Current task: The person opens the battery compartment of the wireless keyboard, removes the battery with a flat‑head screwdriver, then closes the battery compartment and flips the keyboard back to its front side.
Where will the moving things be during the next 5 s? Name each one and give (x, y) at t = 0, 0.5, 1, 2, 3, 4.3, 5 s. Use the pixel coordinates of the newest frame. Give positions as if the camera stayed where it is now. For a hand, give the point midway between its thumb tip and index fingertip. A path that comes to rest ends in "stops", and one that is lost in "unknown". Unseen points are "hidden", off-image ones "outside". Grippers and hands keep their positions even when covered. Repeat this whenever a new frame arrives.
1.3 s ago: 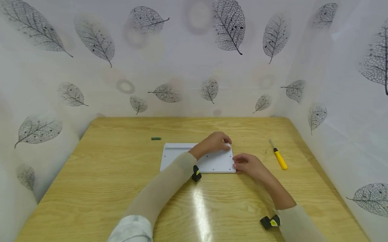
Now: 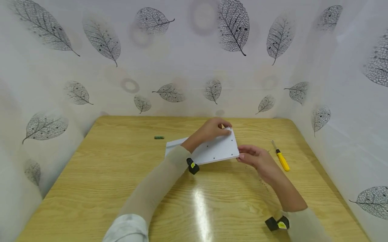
white wireless keyboard: (202, 151) (205, 145) (208, 140) (209, 136) (203, 136) (189, 136) (183, 138)
left hand: (231, 130) (228, 118) (225, 106) (212, 98) (202, 108) (180, 124) (164, 127)
right hand: (239, 152) (238, 141) (238, 130) (226, 121) (211, 117) (187, 126) (182, 137)

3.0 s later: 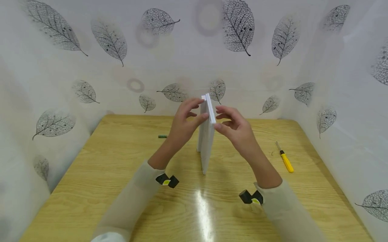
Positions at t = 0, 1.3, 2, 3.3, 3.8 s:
white wireless keyboard: (207, 135) (193, 135) (187, 137) (189, 143) (201, 148)
left hand: (206, 108) (184, 123) (168, 126) (156, 141) (167, 149)
right hand: (215, 117) (191, 125) (185, 136) (207, 149) (222, 152)

